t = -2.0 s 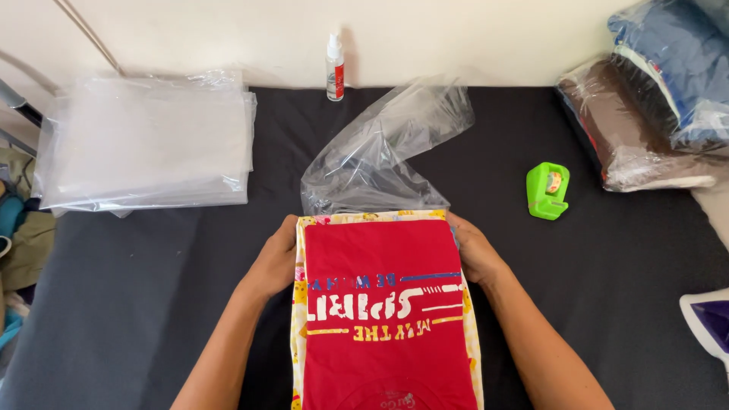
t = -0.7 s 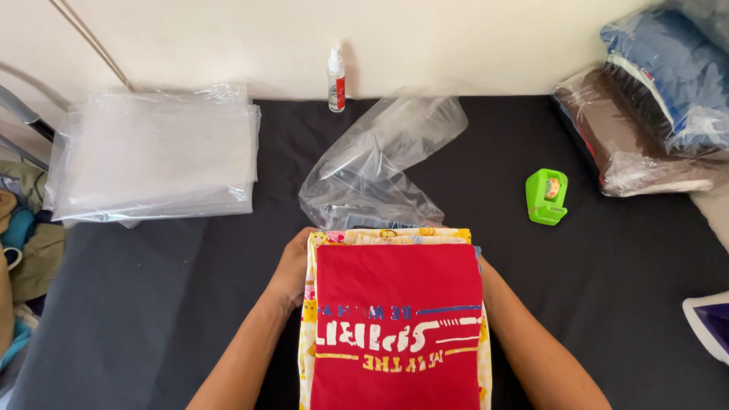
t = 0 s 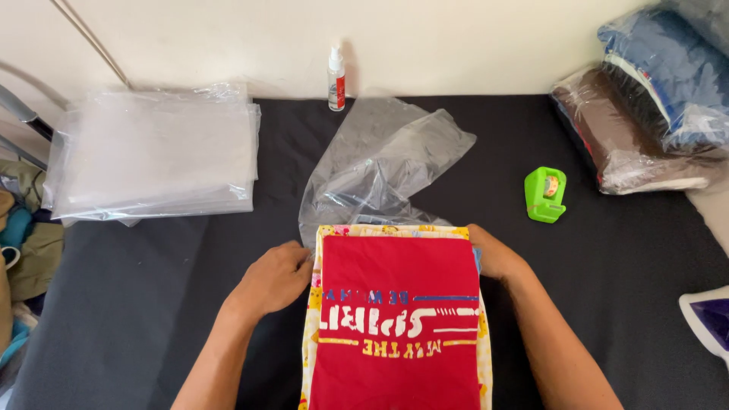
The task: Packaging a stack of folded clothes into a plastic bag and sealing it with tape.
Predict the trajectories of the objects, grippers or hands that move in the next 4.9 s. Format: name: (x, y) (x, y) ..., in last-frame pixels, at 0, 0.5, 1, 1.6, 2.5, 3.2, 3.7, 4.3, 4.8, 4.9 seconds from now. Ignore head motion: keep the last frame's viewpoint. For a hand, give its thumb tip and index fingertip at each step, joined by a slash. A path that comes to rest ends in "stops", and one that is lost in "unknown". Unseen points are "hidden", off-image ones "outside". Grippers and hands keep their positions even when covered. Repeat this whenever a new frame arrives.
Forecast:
clear plastic bag: (376, 169) (392, 162) (403, 156) (407, 157) (416, 158) (407, 159) (405, 162) (411, 176) stops
left hand: (311, 259)/(307, 268) (326, 240)/(323, 238) (332, 229)/(331, 222) (335, 219)/(336, 214) (344, 222)/(342, 217) (348, 209)/(344, 221) (364, 215)/(347, 218) (344, 242)/(344, 238) (329, 246)/(330, 240) (324, 246)/(323, 240)
right hand: (439, 257)/(430, 251) (465, 242)/(466, 236) (474, 239)/(478, 233) (480, 233)/(483, 229) (456, 234)/(467, 240) (458, 227)/(463, 235) (450, 235)/(464, 228) (467, 253)/(484, 257) (462, 265)/(470, 259) (461, 265)/(474, 259)

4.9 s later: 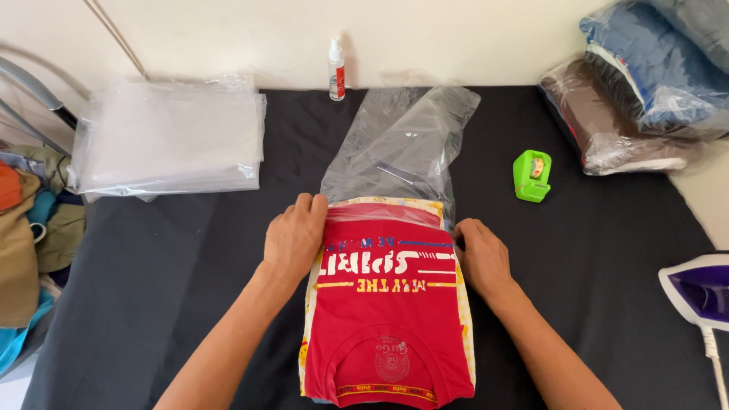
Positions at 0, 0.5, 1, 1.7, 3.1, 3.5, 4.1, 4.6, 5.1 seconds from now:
stack of folded clothes: (387, 294) (387, 294) (385, 309) (386, 351) stops
clear plastic bag: (395, 155) (384, 158) (391, 165) (392, 173) (399, 188) (396, 190) (371, 201) (370, 200) (379, 225)
left hand: (318, 222)/(317, 215) (316, 249)/(311, 245) (313, 234)/(328, 237) (317, 260)/(308, 248) (352, 287)/(349, 281) (324, 280)/(322, 269) (317, 326)/(308, 324) (311, 314)/(308, 311) (323, 353)/(315, 352)
right hand: (448, 242)/(459, 236) (445, 242)/(451, 238) (449, 245)/(445, 243) (458, 265)/(462, 256) (462, 300)/(464, 290) (459, 292)/(465, 279) (460, 314)/(457, 303) (465, 306)/(469, 298) (471, 344)/(469, 333)

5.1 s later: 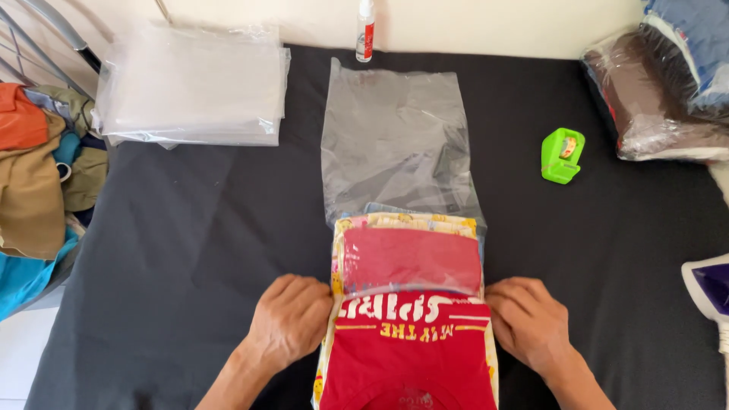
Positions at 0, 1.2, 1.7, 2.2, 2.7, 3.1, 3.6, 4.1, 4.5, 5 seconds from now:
stack of folded clothes: (407, 325) (407, 325) (407, 325) (408, 332) (410, 347) (407, 343) (409, 352) (407, 349) (411, 354) (414, 340)
clear plastic bag: (401, 180) (397, 166) (400, 170) (402, 178) (408, 223) (403, 216) (414, 247) (412, 259) (412, 281) (416, 281)
left hand: (334, 304)/(327, 303) (365, 284)/(364, 287) (337, 278)/(325, 262) (357, 273)/(348, 243) (347, 327)/(327, 284) (375, 274)/(347, 248) (358, 364)/(331, 299) (359, 305)/(354, 279) (356, 337)/(334, 298) (369, 309)/(342, 271)
right hand: (483, 310)/(483, 298) (461, 274)/(466, 270) (502, 274)/(503, 255) (464, 274)/(459, 249) (487, 342)/(477, 299) (464, 260)/(466, 235) (491, 354)/(486, 307) (467, 312)/(463, 280) (477, 342)/(474, 308) (467, 317)/(470, 288)

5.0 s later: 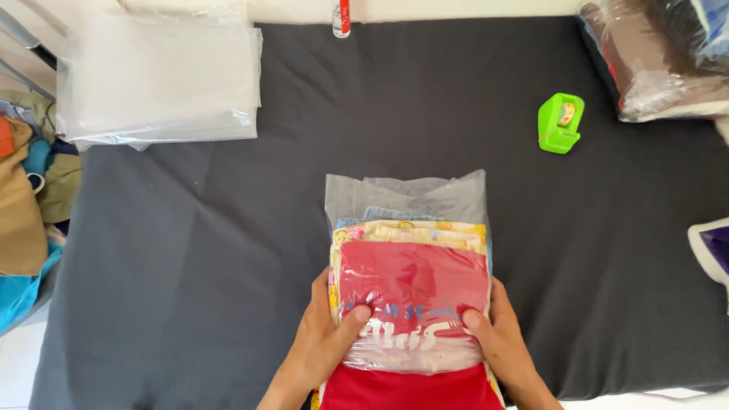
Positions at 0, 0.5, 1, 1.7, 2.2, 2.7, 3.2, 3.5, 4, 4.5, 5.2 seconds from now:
stack of folded clothes: (411, 330) (417, 314) (413, 227) stops
clear plastic bag: (409, 271) (409, 237) (405, 136) (400, 147) (404, 144) (403, 144) (406, 163) (409, 154) (408, 166) (403, 178) (406, 170)
left hand: (361, 303)/(332, 263) (356, 310)/(346, 275) (448, 270)/(493, 278) (411, 336)/(401, 313) (466, 304)/(457, 249) (463, 303)/(454, 249) (448, 310)/(444, 266) (343, 238)/(339, 237) (337, 247)/(339, 260) (326, 280)/(323, 278) (330, 270)/(326, 262)
right hand: (466, 301)/(468, 270) (559, 314)/(491, 255) (333, 222)/(349, 199) (488, 234)/(491, 223) (489, 227)/(492, 220) (486, 227)/(487, 223) (490, 276)/(496, 268) (426, 304)/(431, 272) (374, 315)/(382, 269) (375, 313)/(383, 268) (333, 351)/(332, 300)

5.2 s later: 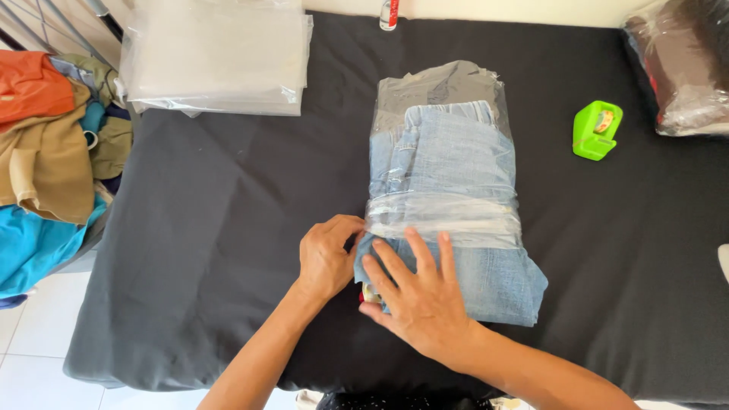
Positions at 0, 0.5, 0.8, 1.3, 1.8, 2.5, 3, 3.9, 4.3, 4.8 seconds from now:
stack of folded clothes: (444, 214) (444, 214) (444, 214) (444, 214) (444, 214) (444, 214) (444, 214) (426, 206) (419, 219) (415, 212)
clear plastic bag: (442, 156) (446, 152) (438, 154) (435, 154) (438, 156) (440, 163) (443, 161) (422, 166) (409, 180) (407, 187)
left hand: (363, 239)/(361, 231) (355, 272)/(349, 270) (440, 308)/(443, 285) (480, 300)/(500, 266) (471, 308)/(490, 270) (363, 250)/(361, 231) (363, 266)/(356, 273) (424, 278)/(414, 279) (383, 120)/(350, 97) (352, 97)/(337, 105)
right hand: (362, 308)/(366, 261) (379, 306)/(385, 262) (524, 237)/(528, 232) (513, 240)/(518, 237) (523, 281)/(526, 272) (407, 311)/(412, 276) (389, 300)/(385, 262) (519, 263)/(461, 249) (509, 254)/(463, 241) (498, 310)/(467, 290)

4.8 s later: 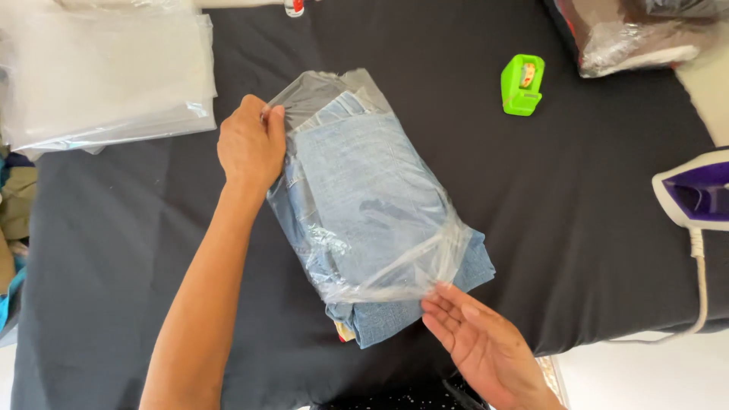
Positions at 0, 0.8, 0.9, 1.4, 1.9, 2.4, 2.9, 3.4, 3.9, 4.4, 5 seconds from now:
stack of folded clothes: (370, 219) (382, 223) (382, 223) (385, 231) (379, 224) (387, 236) stops
clear plastic bag: (359, 191) (353, 181) (355, 184) (361, 190) (357, 192) (370, 193) (367, 186) (377, 192) stops
left hand: (281, 108)/(267, 118) (419, 282)/(416, 279) (421, 275)/(420, 273) (454, 260)/(456, 259) (472, 285)/(473, 283) (458, 297)/(457, 300) (416, 300)/(417, 305) (317, 314)/(319, 304) (333, 310)/(324, 292) (323, 302)/(322, 303) (323, 313)/(320, 311)
right hand: (469, 305)/(436, 288) (463, 272)/(469, 261) (483, 252)/(490, 239) (475, 296)/(475, 257) (454, 296)/(447, 277) (466, 271)/(482, 272) (486, 269)/(488, 267) (485, 316)/(483, 281) (472, 320)/(479, 285) (461, 308)/(481, 291) (377, 326)/(395, 288)

